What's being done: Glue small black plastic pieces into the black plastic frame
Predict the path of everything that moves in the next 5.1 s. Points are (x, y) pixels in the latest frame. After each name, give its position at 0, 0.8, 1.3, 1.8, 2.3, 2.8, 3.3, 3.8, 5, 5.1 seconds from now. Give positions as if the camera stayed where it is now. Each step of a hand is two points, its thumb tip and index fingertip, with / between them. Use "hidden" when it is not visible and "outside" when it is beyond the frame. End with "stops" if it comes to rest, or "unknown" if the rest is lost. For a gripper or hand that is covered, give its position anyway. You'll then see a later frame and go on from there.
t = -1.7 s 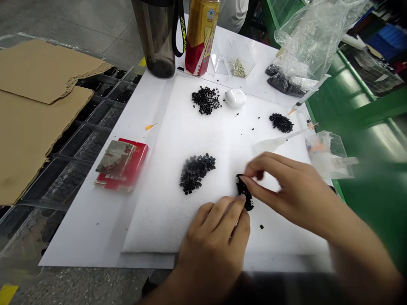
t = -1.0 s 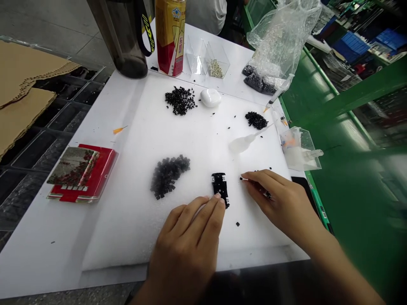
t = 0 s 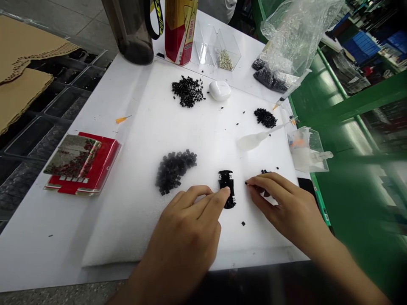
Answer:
black plastic frame: (227, 188) (226, 189) (225, 187) (225, 188) (226, 188) (230, 189) (227, 199) (227, 197) (221, 198) (221, 198)
white glue bottle with thin nozzle: (251, 141) (251, 141) (251, 141) (251, 141) (251, 141) (250, 145) (307, 205) (289, 201) (293, 207) (290, 206)
left hand: (208, 208)/(231, 188) (210, 211)/(232, 191) (213, 210)/(230, 187) (211, 211)/(229, 187) (212, 211)/(229, 189) (215, 201)/(248, 188) (217, 208)/(230, 194) (221, 206)/(230, 196) (212, 212)/(224, 204) (212, 212)/(225, 204)
right hand: (254, 188)/(249, 184) (252, 181)/(252, 182) (236, 214)/(229, 209) (237, 216)/(223, 204) (240, 219)/(231, 211) (249, 147)/(254, 133) (314, 187)/(314, 208) (282, 182)/(289, 209) (285, 185)/(294, 215) (284, 185)/(294, 214)

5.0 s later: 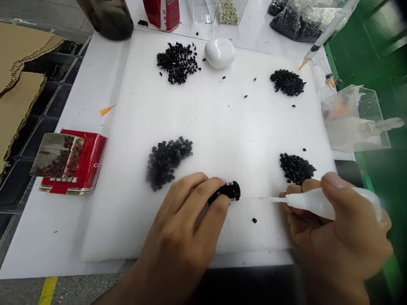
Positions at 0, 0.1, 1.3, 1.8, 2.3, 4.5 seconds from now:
white glue bottle with thin nozzle: (326, 203) (321, 202) (331, 143) (270, 128) stops
thin metal needle: hidden hidden hidden hidden (332, 172) outside
left hand: (213, 208)/(228, 199) (214, 208)/(228, 200) (219, 207)/(238, 198) (220, 212)/(247, 202) (214, 206)/(236, 193) (217, 211)/(248, 206)
right hand: (315, 174)/(328, 214) (313, 174)/(327, 213) (343, 132)/(330, 134) (353, 125)/(383, 93) unknown

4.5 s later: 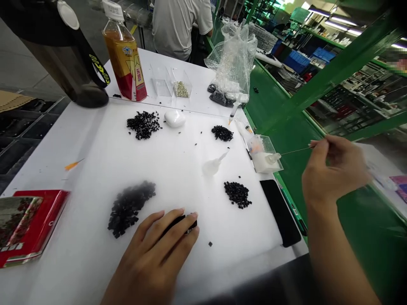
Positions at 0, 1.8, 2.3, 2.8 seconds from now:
white glue bottle with thin nozzle: (212, 167) (212, 167) (214, 173) (256, 208)
left hand: (175, 243)/(200, 232) outside unknown

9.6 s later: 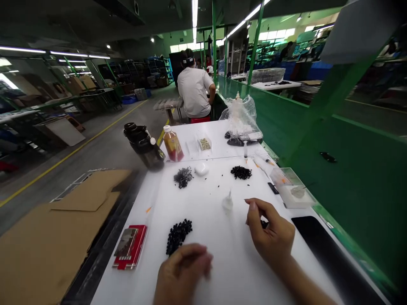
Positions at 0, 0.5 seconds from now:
left hand: (203, 249)/(199, 246) (203, 244)/(198, 236)

